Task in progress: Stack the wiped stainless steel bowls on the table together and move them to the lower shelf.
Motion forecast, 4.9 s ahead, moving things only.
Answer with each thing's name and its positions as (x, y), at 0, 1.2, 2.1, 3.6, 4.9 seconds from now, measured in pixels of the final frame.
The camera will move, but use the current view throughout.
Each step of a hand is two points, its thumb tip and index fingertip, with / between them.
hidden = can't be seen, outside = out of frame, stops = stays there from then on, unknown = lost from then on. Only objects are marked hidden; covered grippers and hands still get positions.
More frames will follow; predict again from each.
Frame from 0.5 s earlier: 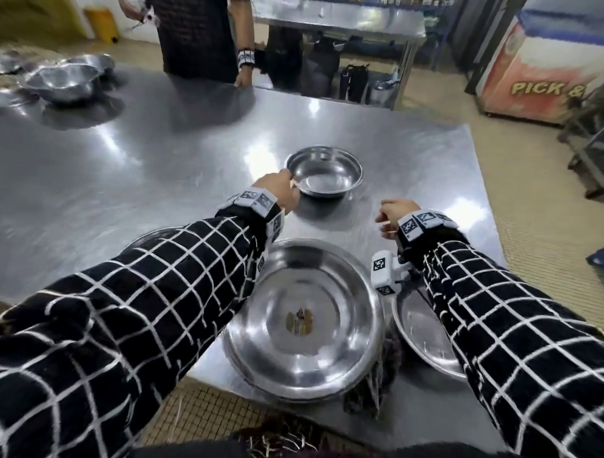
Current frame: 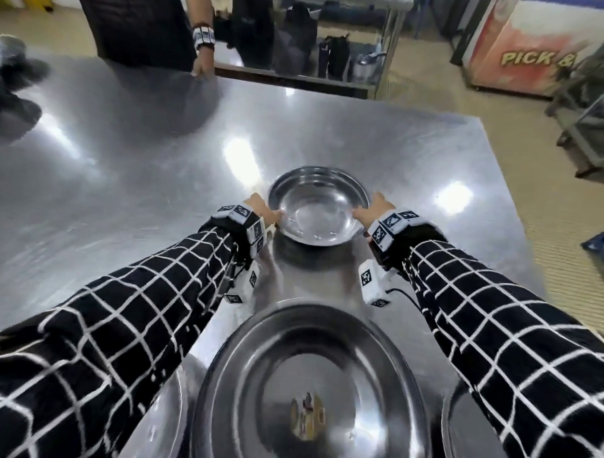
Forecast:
small steel bowl: (318, 206) (334, 355) (309, 448) (293, 451) hidden
small steel bowl: (156, 415) (156, 415) (156, 415) (300, 412) outside
small steel bowl: (477, 425) (477, 425) (477, 425) (477, 425) (506, 433)
left hand: (285, 215)/(266, 221) (279, 403)/(258, 383) outside/(45, 434) (211, 399)/(212, 358) outside
right hand: (348, 212)/(365, 204) (424, 365)/(405, 335) (291, 435)/(277, 376) outside/(403, 440) outside

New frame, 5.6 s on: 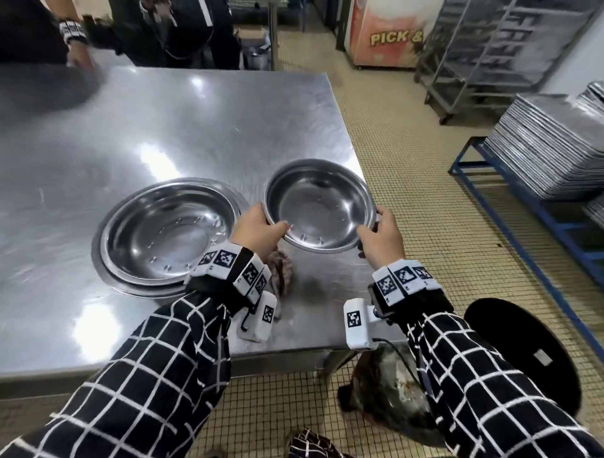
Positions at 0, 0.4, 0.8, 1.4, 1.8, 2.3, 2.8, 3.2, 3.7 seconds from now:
large steel basin: (174, 239) (174, 239) (174, 239) (170, 246) (157, 306) outside (244, 442) (257, 383) (263, 359)
small steel bowl: (319, 205) (223, 181) (173, 227) (186, 236) (175, 286) (186, 435) (247, 421) (258, 370) (265, 346)
left hand: (287, 222)/(275, 217) (161, 201)/(151, 195) (111, 243)/(104, 234) (124, 259)/(104, 251) (102, 327)/(72, 318) outside outside/(174, 453) (241, 399)/(219, 382) (245, 368)/(221, 354)
right hand: (358, 226)/(370, 206) (262, 207)/(273, 181) (204, 241)/(210, 228) (195, 259)/(246, 220) (205, 323)/(254, 274) outside/(286, 410) (281, 447)/(303, 411) (279, 383)/(292, 369) (282, 357)/(297, 341)

